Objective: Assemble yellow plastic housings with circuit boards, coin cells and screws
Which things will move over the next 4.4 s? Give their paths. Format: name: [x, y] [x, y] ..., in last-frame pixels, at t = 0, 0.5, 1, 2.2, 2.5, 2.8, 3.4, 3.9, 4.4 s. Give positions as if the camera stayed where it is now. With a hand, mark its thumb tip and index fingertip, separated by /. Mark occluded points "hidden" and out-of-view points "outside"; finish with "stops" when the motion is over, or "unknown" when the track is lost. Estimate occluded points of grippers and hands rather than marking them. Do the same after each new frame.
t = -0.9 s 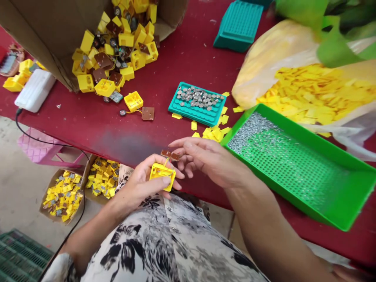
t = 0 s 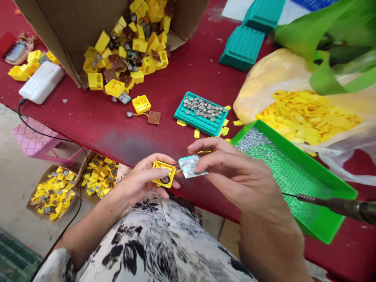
yellow plastic housing: [164, 174] [167, 176] [163, 178] [156, 172] [163, 178] [167, 179] [171, 177] [179, 180] [178, 179]
small brown and silver wired circuit board: [192, 166] [192, 165] [185, 160] [155, 192] [161, 200] [167, 204] [175, 182] [181, 195] [181, 184]
left hand: [174, 171]/[173, 164] [181, 177]/[177, 168] [178, 176]/[175, 172] [165, 175]/[165, 161] [172, 178]/[173, 166] [178, 183]/[179, 168] [177, 185]/[179, 163] [187, 189]/[190, 170] [187, 190]/[189, 168]
right hand: [198, 166]/[193, 172] [195, 163]/[192, 161] [187, 155]/[175, 147] [172, 198]/[156, 195] [185, 208]/[162, 203] [188, 211]/[165, 204] [185, 182]/[174, 179] [198, 200]/[183, 196] [191, 182]/[182, 180]

